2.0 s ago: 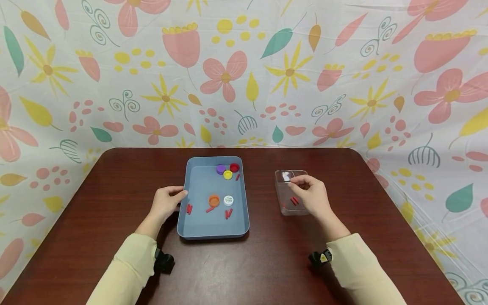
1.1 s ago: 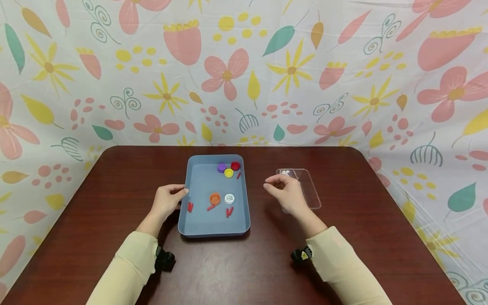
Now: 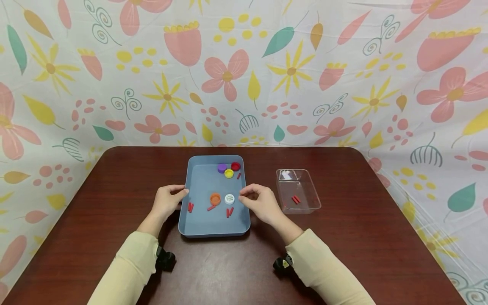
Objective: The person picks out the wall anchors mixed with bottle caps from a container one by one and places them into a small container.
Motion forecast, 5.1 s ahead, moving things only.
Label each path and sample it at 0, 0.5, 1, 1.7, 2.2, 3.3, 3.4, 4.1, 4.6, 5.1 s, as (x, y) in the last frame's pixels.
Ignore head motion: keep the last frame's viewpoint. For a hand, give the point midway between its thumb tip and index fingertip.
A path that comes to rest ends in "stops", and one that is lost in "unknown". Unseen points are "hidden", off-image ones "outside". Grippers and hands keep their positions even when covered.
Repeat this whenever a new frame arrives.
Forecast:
red wall anchor: (231, 212) (231, 212) hidden hidden hidden hidden hidden (219, 211) (227, 203) (233, 195)
right hand: (247, 196) (236, 202) (224, 209) (221, 211) (224, 213) (221, 211) (221, 211) (225, 205) (237, 198) (243, 192)

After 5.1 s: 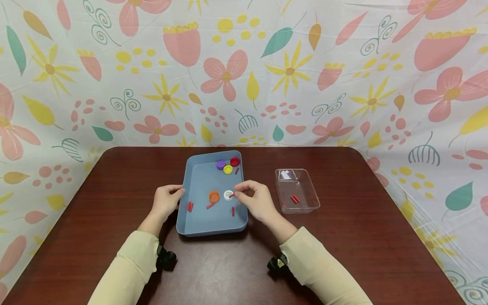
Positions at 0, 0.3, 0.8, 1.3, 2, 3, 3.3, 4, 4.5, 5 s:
red wall anchor: (233, 195) (237, 192) (246, 187) (253, 186) (280, 183) (293, 205) stops
right hand: (243, 192) (248, 187) (257, 182) (264, 183) (292, 180) (303, 180) (296, 179) (274, 175) (255, 179) (239, 185)

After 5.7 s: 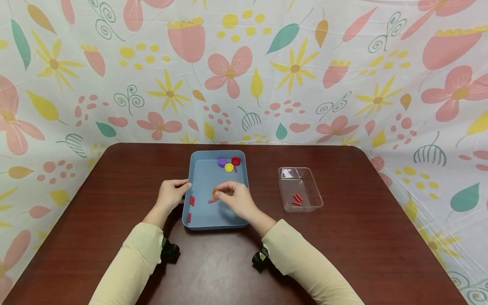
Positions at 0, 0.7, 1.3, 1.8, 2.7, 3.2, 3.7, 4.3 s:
right hand: (223, 192) (219, 198) (220, 204) stops

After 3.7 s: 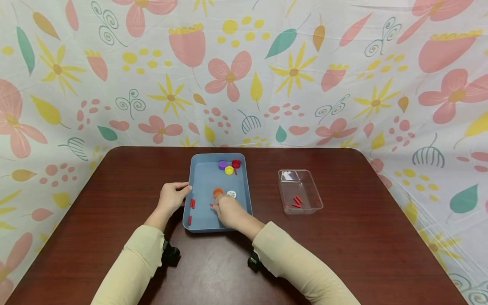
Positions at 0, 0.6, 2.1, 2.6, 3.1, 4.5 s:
red wall anchor: (212, 205) (212, 204) (247, 190) (268, 184) (297, 183) hidden
right hand: (222, 207) (222, 207) (258, 193) (278, 187) (304, 182) (283, 181)

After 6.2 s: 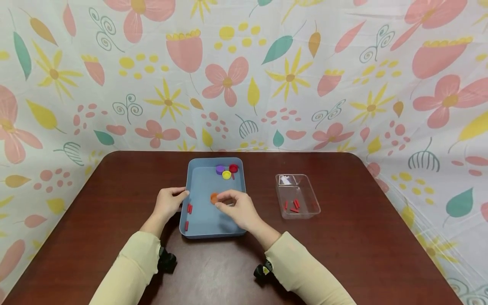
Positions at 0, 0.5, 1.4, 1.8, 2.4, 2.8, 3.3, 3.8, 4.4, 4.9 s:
red wall anchor: (186, 226) (186, 226) (186, 226) (186, 226) (186, 226) (186, 226) (187, 223) (187, 223) (193, 217) (201, 209)
right hand: (224, 201) (214, 206) (198, 218) (196, 222) (194, 224) (195, 225) (195, 224) (195, 226) (199, 219) (207, 212)

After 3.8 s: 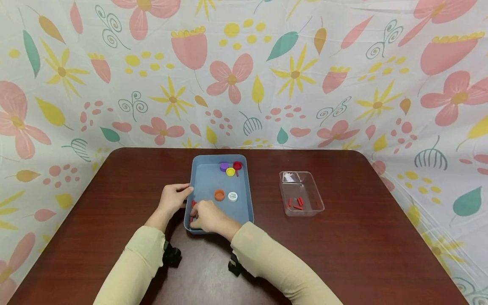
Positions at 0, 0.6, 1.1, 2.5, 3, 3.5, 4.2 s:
red wall anchor: (191, 219) (197, 213) (205, 206) (243, 195) (267, 188) (289, 185) (294, 204)
right hand: (199, 222) (203, 216) (211, 209) (250, 198) (274, 190) (296, 187) (309, 184)

